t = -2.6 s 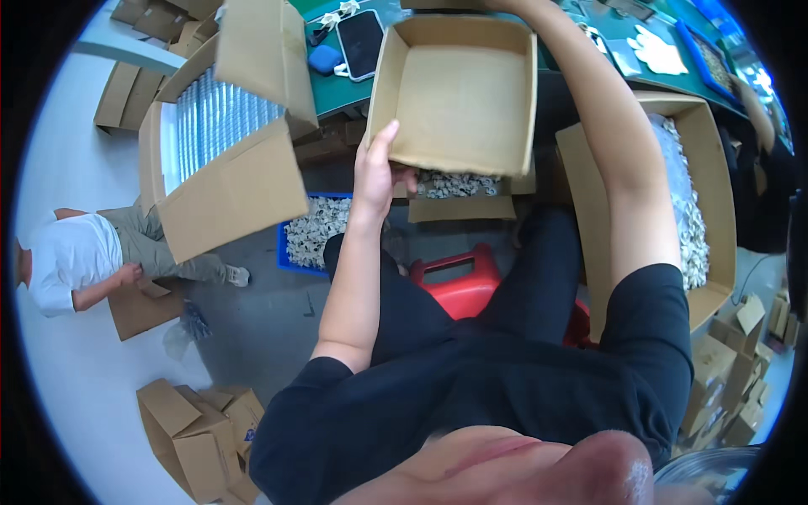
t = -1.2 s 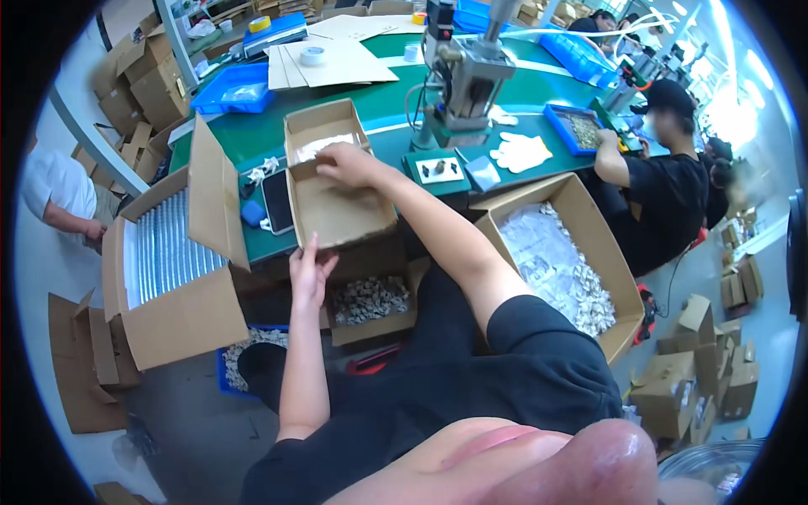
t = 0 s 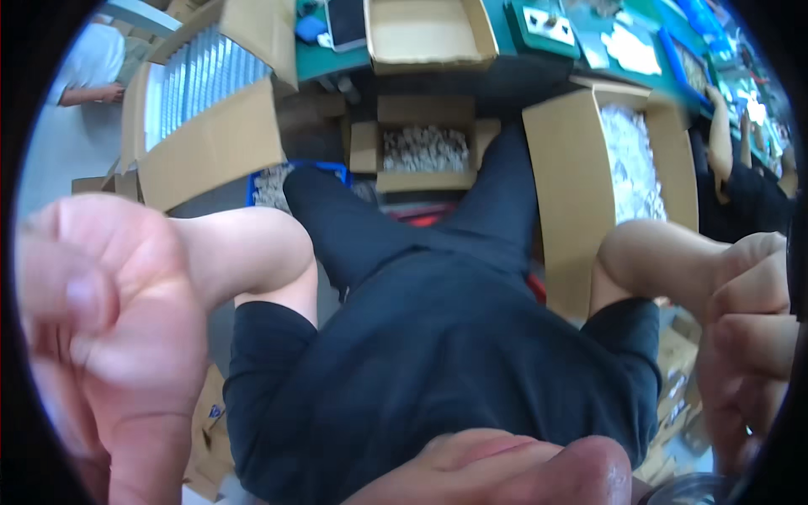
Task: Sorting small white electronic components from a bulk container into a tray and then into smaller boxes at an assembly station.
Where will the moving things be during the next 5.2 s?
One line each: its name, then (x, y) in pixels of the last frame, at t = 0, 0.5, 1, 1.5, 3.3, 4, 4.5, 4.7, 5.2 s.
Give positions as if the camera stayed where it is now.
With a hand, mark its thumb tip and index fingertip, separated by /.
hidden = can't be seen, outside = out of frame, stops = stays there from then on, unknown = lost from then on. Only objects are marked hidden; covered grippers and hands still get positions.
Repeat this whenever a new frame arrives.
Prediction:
stack of metal rings: hidden hidden hidden hidden hidden (162, 69) (329, 130) (441, 191) (499, 163)
right hand: (754, 328)/(764, 327) (737, 203)/(743, 183) (636, 41)/outside (494, 61)/(482, 47) (455, 173)/(457, 171) (449, 172)/(451, 171) (431, 135)/(418, 117) (465, 193)/(450, 172) (518, 160)/(512, 146)

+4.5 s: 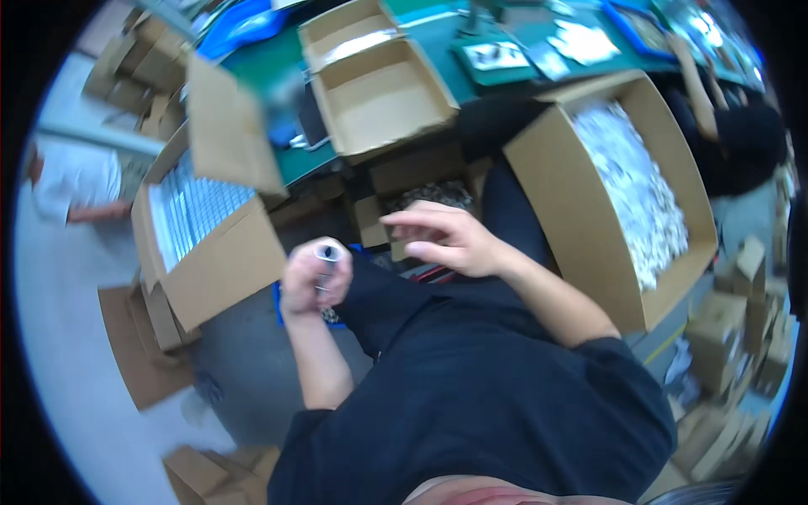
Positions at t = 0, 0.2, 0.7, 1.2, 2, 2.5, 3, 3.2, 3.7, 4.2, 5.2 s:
stack of metal rings: (327, 263) (440, 291) (491, 237) (522, 254) (439, 220) (445, 212) (431, 223) (426, 226) (415, 229) (424, 230) (443, 220)
white plastic impeller: hidden hidden hidden hidden hidden hidden (657, 208) (611, 102) (506, 43) (378, 121) (378, 121)
single metal ring: hidden hidden hidden hidden (505, 28) (504, 44) (504, 44) (504, 44) (504, 44) hidden hidden
left hand: (303, 252)/(332, 264) (427, 273)/(444, 285) (485, 217)/(489, 237) (523, 235)/(529, 254) (445, 199)/(456, 208) (455, 192)/(461, 203) (442, 200)/(447, 211) (438, 204)/(443, 215) (425, 207)/(431, 216) (433, 204)/(439, 214) (447, 187)/(469, 200)
right hand: (417, 241)/(402, 226) (461, 290)/(443, 273) (507, 229)/(499, 216) (542, 249)/(535, 233) (514, 36)/(515, 34) (666, 196)/(668, 198) (657, 209)/(663, 205) (613, 108)/(610, 101) (507, 34)/(505, 40) (527, 34)/(528, 36) (454, 175)/(449, 162)

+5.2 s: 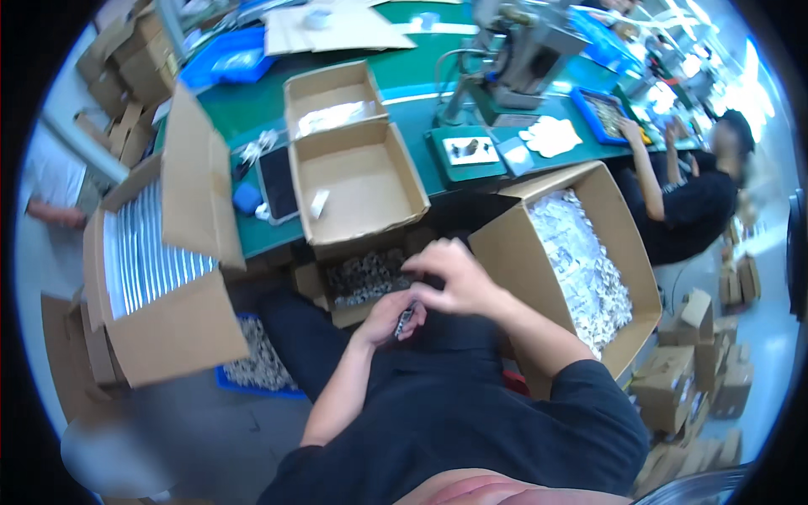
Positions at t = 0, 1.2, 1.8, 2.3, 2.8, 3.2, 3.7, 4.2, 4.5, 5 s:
stack of metal rings: (404, 321) (402, 308) (408, 300) (398, 309) (390, 309) (388, 312) (395, 303) (390, 307) (390, 306) (398, 293)
white plastic impeller: hidden hidden hidden hidden (481, 132) (469, 139) (490, 135) (471, 133) (442, 168) (309, 164)
left hand: (410, 289)/(429, 301) (409, 284)/(420, 298) (418, 278)/(424, 291) (408, 283)/(413, 296) (398, 283)/(405, 295) (396, 284)/(403, 295) (399, 281)/(406, 292) (395, 284)/(407, 292) (392, 284)/(407, 284) (403, 267)/(420, 258)
right hand: (421, 285)/(418, 271) (502, 139)/(506, 135) (601, 298)/(604, 299) (611, 270)/(615, 270) (485, 133)/(492, 123) (474, 141)/(472, 130) (502, 124)/(499, 122) (473, 142)/(472, 126) (443, 159)/(451, 137) (420, 277)/(420, 269)

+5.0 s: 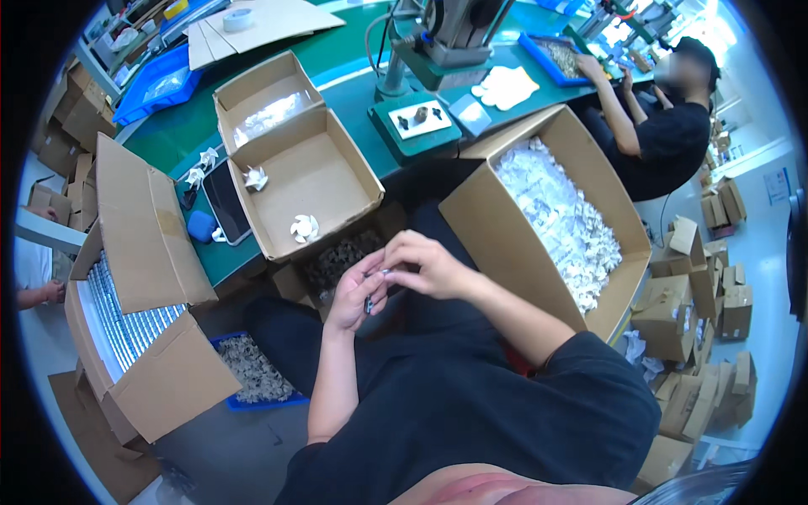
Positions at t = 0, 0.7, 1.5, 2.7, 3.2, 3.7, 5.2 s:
stack of metal rings: (374, 295) (372, 305) (381, 291) (366, 303) (366, 296) (365, 301) (365, 270)
white plastic impeller: hidden hidden hidden (424, 109) (411, 105) (307, 205) (307, 205)
left hand: (373, 266)/(390, 250) (369, 281)/(379, 283) (380, 269)/(387, 272) (365, 283)/(373, 285) (365, 277)/(373, 279) (359, 287)/(365, 289) (366, 254)/(371, 243)
right hand: (393, 275)/(391, 266) (433, 105)/(437, 92) (590, 208)/(595, 203) (437, 96)/(427, 94) (419, 94)/(419, 105) (440, 96)/(435, 87) (428, 100)/(433, 99)

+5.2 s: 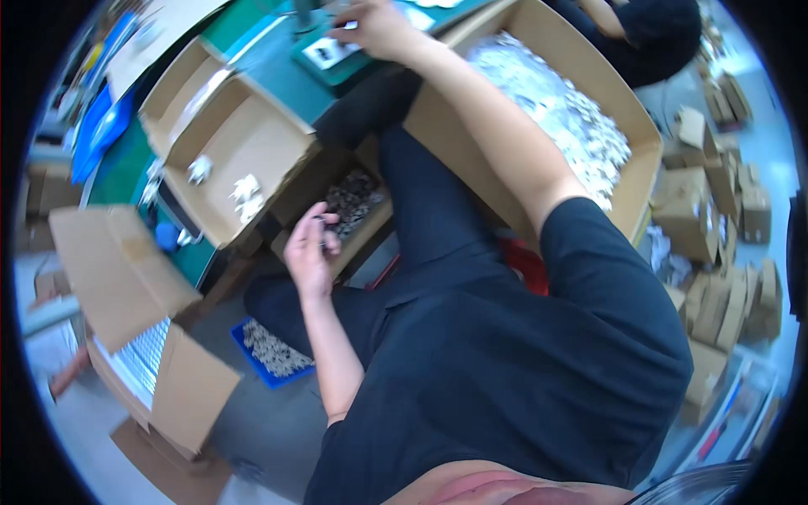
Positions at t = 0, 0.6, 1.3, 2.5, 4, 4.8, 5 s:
stack of metal rings: (322, 236) (322, 184) (368, 244) (358, 251) (348, 238) (377, 248) (372, 247)
white plastic impeller: hidden hidden (590, 141) (235, 189) stops
single metal ring: hidden hidden hidden hidden (343, 169) (343, 39) (343, 39)
left hand: (316, 220)/(322, 205) (322, 171)/(325, 159) (366, 229)/(371, 225) (353, 234)/(359, 232) (334, 238)/(340, 221) (374, 236)/(378, 230) (368, 234)/(373, 229)
right hand: (332, 32)/(340, 29) (546, 66)/(542, 63) (583, 136)/(587, 132) (360, 6)/outside (339, 198)/(334, 179) (402, 18)/(413, 15) (576, 127)/(581, 115)

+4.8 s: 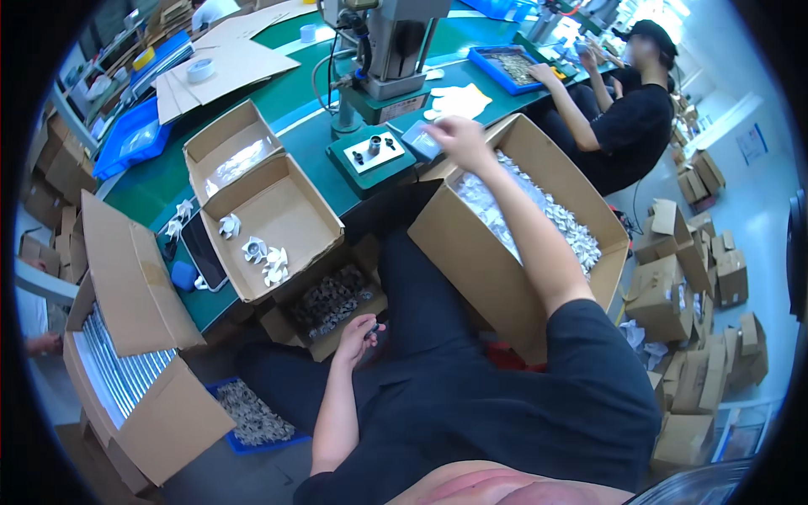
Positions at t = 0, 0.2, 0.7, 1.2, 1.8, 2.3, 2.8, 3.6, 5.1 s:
stack of metal rings: (374, 332) (370, 330) (370, 330) (355, 332) (346, 336) (350, 329) (350, 328) (352, 334) (373, 318)
white plastic impeller: hidden hidden hidden (534, 226) (375, 150) (370, 149) (241, 234) stops
left hand: (373, 321)/(376, 317) (368, 318)/(372, 315) (368, 318)/(372, 316) (353, 322)/(358, 321) (343, 327)/(349, 326) (348, 319)/(354, 319) (349, 320)/(353, 320) (342, 332)/(351, 324) (367, 310)/(375, 310)
right hand: (434, 138)/(441, 136) (555, 237)/(560, 227) (558, 293)/(559, 293) (546, 222)/(542, 218) (380, 135)/(366, 142) (373, 131)/(368, 139) (401, 116)/(396, 117) (344, 324)/(331, 308) (542, 267)/(542, 262)

